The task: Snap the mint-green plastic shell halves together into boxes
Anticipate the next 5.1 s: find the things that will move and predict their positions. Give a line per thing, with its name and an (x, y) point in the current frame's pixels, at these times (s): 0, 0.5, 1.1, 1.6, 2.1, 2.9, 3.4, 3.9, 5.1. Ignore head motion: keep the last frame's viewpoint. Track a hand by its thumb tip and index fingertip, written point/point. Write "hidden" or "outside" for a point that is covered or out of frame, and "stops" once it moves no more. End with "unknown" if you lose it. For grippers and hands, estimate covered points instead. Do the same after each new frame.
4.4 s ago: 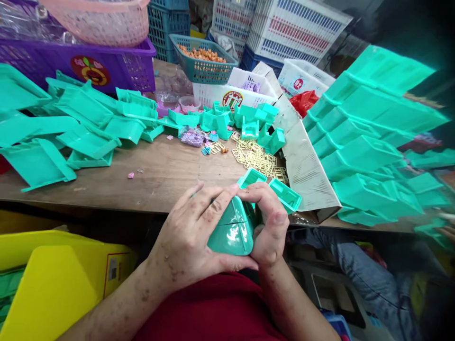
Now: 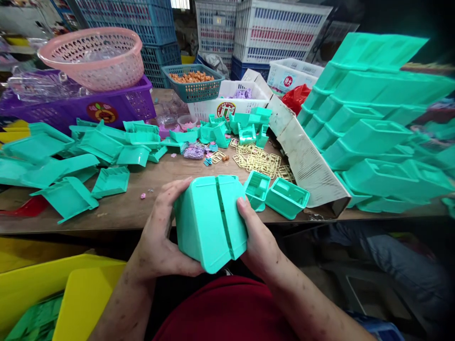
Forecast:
mint-green plain shell half: (201, 224) (202, 223) (203, 226) (204, 222) (206, 226) (212, 267) (225, 233) (241, 243) (242, 237)
mint-green shell half with round tab: (233, 214) (231, 214) (232, 215) (230, 214) (231, 210) (220, 226) (222, 204) (235, 215) (238, 207)
left hand: (215, 266)/(187, 183) (214, 262)/(189, 181) (208, 262)/(190, 185) (215, 262)/(192, 183) (220, 250)/(203, 186) (158, 304)/(203, 206) (224, 259)/(206, 193) (261, 283)/(222, 204) (248, 259)/(226, 197)
right hand: (233, 194)/(224, 189) (231, 194)/(222, 186) (233, 194)/(221, 185) (231, 189)/(220, 179) (224, 205)/(215, 195) (225, 323)/(233, 203) (227, 267)/(229, 182) (260, 248)/(236, 190) (233, 243)/(235, 184)

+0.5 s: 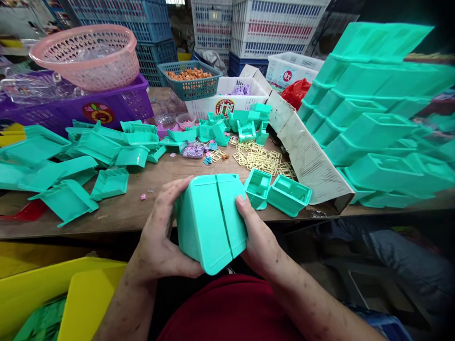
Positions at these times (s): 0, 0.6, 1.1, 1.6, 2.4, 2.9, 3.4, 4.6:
mint-green plain shell half: (203, 224) (204, 227) (205, 222) (207, 228) (215, 270) (227, 234) (244, 244) (244, 238)
mint-green shell half with round tab: (232, 213) (233, 215) (232, 214) (232, 210) (222, 227) (223, 204) (236, 215) (239, 207)
left hand: (216, 263)/(188, 182) (211, 263)/(189, 186) (217, 263)/(192, 184) (222, 250)/(203, 187) (159, 313)/(204, 207) (226, 262)/(207, 193) (264, 284)/(222, 204) (251, 260)/(227, 197)
right hand: (232, 193)/(223, 186) (234, 194)/(222, 185) (232, 189)/(220, 179) (225, 206)/(216, 195) (229, 326)/(234, 202) (230, 269)/(229, 181) (263, 249)/(237, 189) (235, 244)/(236, 183)

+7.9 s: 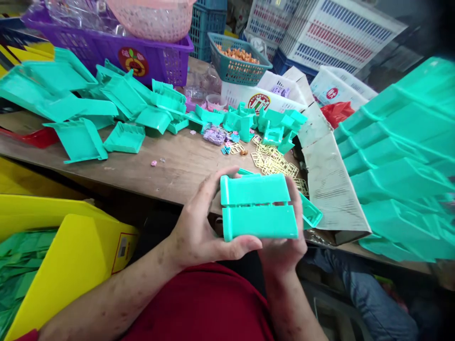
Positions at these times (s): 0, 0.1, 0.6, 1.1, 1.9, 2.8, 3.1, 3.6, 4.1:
mint-green plain shell half: (259, 223) (260, 226) (263, 245) (271, 255) (265, 247) (261, 240) (269, 259) (267, 241) (277, 240)
mint-green shell half with round tab: (255, 190) (256, 195) (264, 214) (280, 223) (270, 214) (258, 202) (263, 216) (248, 242) hidden
left hand: (259, 251)/(237, 171) (259, 251)/(241, 170) (251, 255)/(250, 175) (269, 259)/(271, 201) (287, 277)/(274, 200) (252, 276)/(244, 172) (254, 319)/(248, 186) (253, 299)/(266, 200) unknown
right hand: (284, 222)/(283, 180) (326, 240)/(312, 180) (265, 239)/(273, 202) (297, 245)/(291, 217) (302, 227)/(277, 210) (263, 285)/(286, 197) (286, 240)/(279, 194) (268, 211)/(246, 197) (314, 206)/(269, 189)

